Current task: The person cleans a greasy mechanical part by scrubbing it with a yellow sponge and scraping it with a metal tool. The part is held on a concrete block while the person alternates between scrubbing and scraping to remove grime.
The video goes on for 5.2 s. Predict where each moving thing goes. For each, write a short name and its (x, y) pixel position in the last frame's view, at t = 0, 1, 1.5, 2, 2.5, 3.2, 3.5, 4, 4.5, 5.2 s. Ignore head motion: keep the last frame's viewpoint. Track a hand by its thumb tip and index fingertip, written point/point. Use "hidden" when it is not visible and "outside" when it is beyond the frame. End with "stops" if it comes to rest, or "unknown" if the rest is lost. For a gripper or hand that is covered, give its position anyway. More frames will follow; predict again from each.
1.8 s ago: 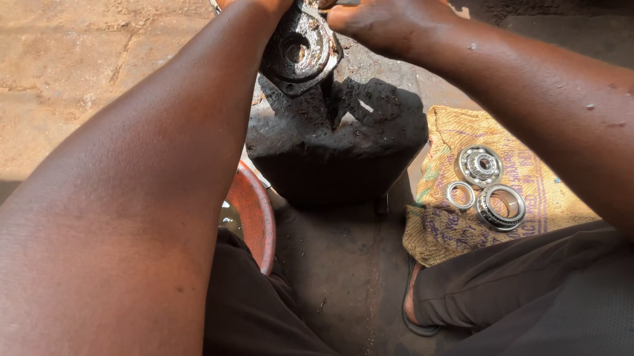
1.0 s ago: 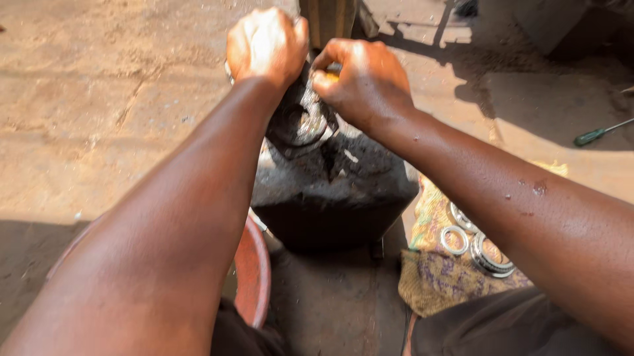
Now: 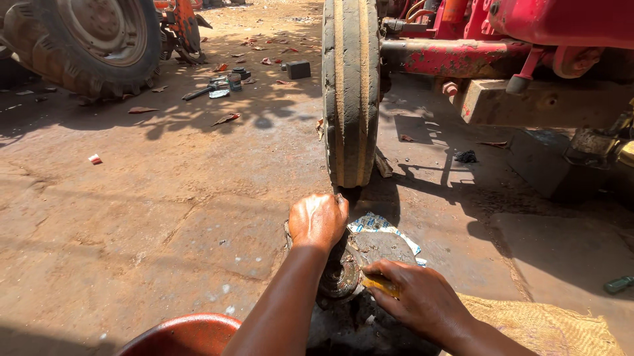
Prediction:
greasy metal housing: (337, 265) (339, 266) (336, 266) (335, 262) (338, 270) (343, 277) (344, 284) (339, 290) (349, 278) (348, 263)
small yellow scraper blade: (377, 284) (375, 289) (369, 273) (377, 265) (375, 260) (392, 258) (386, 241) (392, 242) (393, 242) (379, 229)
left hand: (344, 203)/(328, 215) (351, 198)/(336, 210) (347, 198)/(334, 211) (343, 197)/(327, 209) (349, 200)/(334, 210) (359, 231)/(345, 218) (362, 233)/(345, 224) (366, 224)/(347, 224) (340, 234)/(321, 233) (332, 258)/(315, 245)
right hand: (368, 287)/(365, 263) (379, 280)/(380, 276) (373, 277)/(384, 282) (383, 269)/(388, 272) (384, 265)/(387, 265) (395, 262)/(400, 257) (389, 244)/(394, 240) (400, 243)/(397, 243) (398, 247)/(398, 250) (386, 232)/(385, 236)

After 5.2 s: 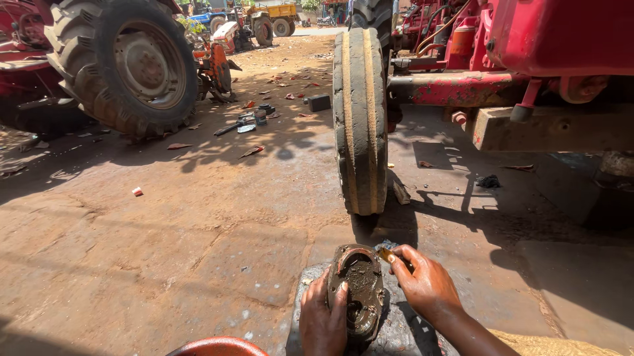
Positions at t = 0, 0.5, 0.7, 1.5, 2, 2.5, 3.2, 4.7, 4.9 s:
greasy metal housing: (358, 289) (367, 280) (365, 285) (355, 280) (331, 283) (357, 284) (352, 288) (348, 281) (351, 280)
small yellow scraper blade: (386, 255) (378, 237) (370, 236) (380, 282) (388, 299) (391, 294) (375, 299) (399, 275) (402, 269)
left hand: (341, 284)/(325, 271) (366, 311)/(342, 300) (367, 306)/(342, 304) (366, 257)/(343, 248) (310, 253)/(315, 250) (360, 258)/(325, 253) (345, 263)/(319, 264) (343, 270)/(309, 268) (348, 267)/(312, 268)
right hand: (393, 258)/(393, 262) (382, 237)/(382, 241) (375, 238)/(374, 243) (395, 293)/(395, 287) (392, 304)/(397, 301) (388, 295)/(396, 298) (370, 305)/(385, 314) (397, 263)/(405, 264) (403, 261)/(411, 266)

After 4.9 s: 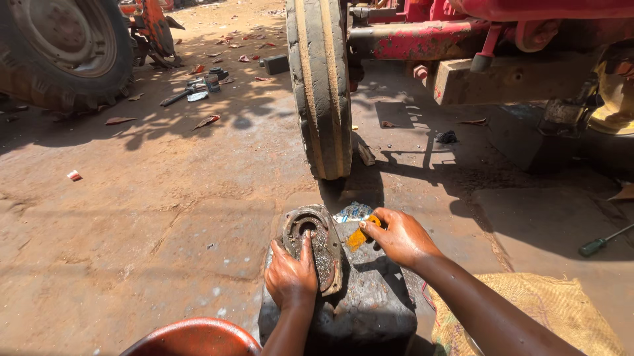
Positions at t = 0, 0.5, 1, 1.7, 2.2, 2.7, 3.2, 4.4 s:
greasy metal housing: (315, 248) (326, 254) (342, 268) (348, 220) (336, 231) (333, 255) stops
small yellow scraper blade: (363, 232) (368, 235) (357, 212) (349, 187) (354, 203) (356, 240) (351, 255) (357, 261)
flat steel bar: hidden hidden hidden hidden (430, 294) (415, 222) (409, 221) (414, 272)
left hand: (311, 235)/(276, 241) (310, 238)/(283, 234) (363, 216)/(355, 219) (363, 181)/(358, 186) (355, 215)/(345, 209) (359, 246)/(354, 237) (352, 265)/(344, 244) (351, 272)/(349, 261)
right hand: (363, 225)/(371, 228) (366, 225)/(374, 227) (399, 192)/(395, 211) (400, 311)/(414, 318) (432, 257)/(430, 271) (412, 235)/(422, 219) (398, 236)/(412, 224) (404, 283)/(418, 295)

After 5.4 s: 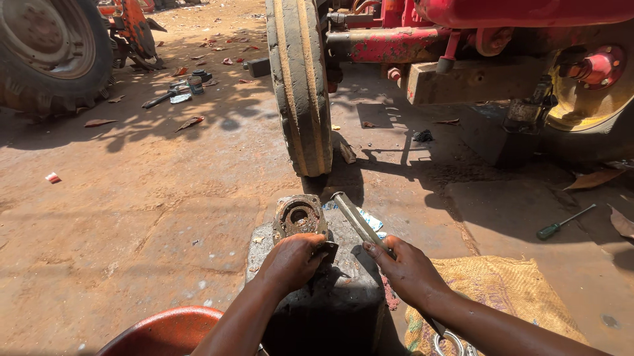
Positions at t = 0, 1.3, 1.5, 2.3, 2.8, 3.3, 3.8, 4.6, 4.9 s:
small yellow scraper blade: (327, 251) (319, 259) (317, 259) (318, 260) (312, 253) (306, 247) (300, 241) (320, 258) (313, 261)
flat steel bar: (381, 252) (370, 258) (365, 248) (343, 244) (371, 242) (373, 246) (374, 248) (362, 245) (348, 257)
left hand: (326, 253)/(322, 246) (318, 270)/(314, 255) (318, 265)/(311, 253) (317, 273)/(315, 267) (316, 238)/(318, 237) (319, 242)/(312, 248) (316, 249)/(305, 242) (319, 270)/(316, 268) (318, 267)/(317, 263)
right hand: (368, 244)/(380, 263) (353, 259)/(368, 258) (349, 252)/(363, 252) (331, 256)/(348, 248) (357, 243)/(376, 241) (364, 252)/(384, 239) (364, 254)/(382, 241) (351, 260)/(363, 246) (342, 273)/(336, 241)

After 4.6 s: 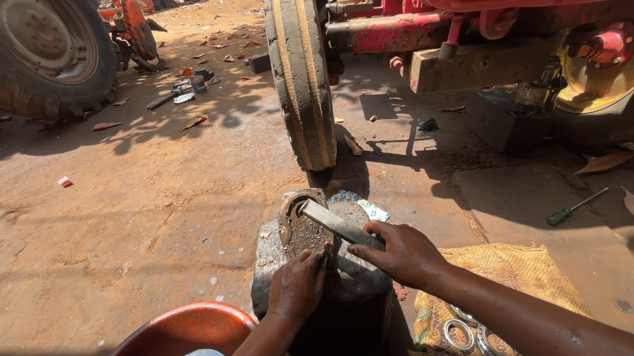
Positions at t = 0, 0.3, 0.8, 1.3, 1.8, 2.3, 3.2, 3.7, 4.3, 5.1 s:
flat steel bar: (365, 239) (351, 251) (349, 250) (339, 248) (340, 245) (351, 236) (356, 240) (349, 237) (345, 228) (350, 236)
left hand: (323, 265)/(321, 263) (322, 262)/(321, 258) (320, 263)/(318, 257) (319, 268)/(317, 259) (321, 265)/(318, 257) (320, 261)/(315, 261) (322, 257)/(318, 250) (320, 256)/(318, 251) (322, 257)/(320, 256) (326, 254)/(323, 247)
right hand: (354, 254)/(366, 240) (346, 267)/(339, 236) (342, 262)/(337, 233) (340, 264)/(329, 233) (343, 263)/(332, 233) (344, 250)/(338, 221) (348, 253)/(341, 228) (341, 252)/(334, 226) (340, 243)/(337, 220) (341, 249)/(338, 224)

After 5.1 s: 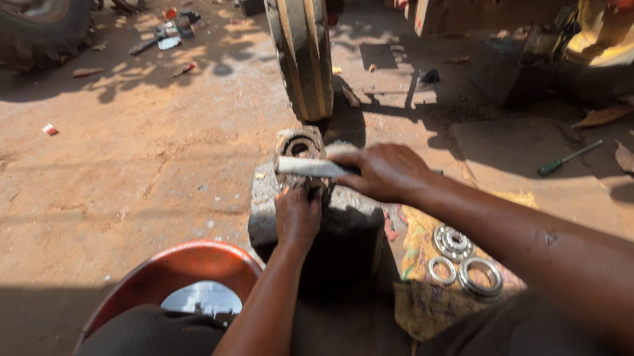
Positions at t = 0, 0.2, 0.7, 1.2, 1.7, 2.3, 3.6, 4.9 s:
small yellow scraper blade: (314, 186) (318, 180) (316, 182) (315, 190) (317, 193) (313, 190) (314, 196) (313, 200)
flat steel bar: (342, 170) (351, 167) (353, 172) (350, 178) (354, 158) (335, 161) (334, 179) (340, 183)
left hand: (318, 192)/(315, 185) (319, 187)/(314, 183) (315, 188)/(308, 185) (315, 198)/(306, 198) (318, 200)/(311, 193) (315, 197)/(311, 193) (319, 201)/(313, 194) (317, 204)/(314, 200)
right hand: (333, 182)/(330, 159) (343, 181)/(338, 156) (341, 182)/(339, 156) (339, 189)/(339, 167) (343, 166)/(342, 145) (327, 175)/(325, 154) (332, 197)/(322, 173) (333, 195)/(323, 173)

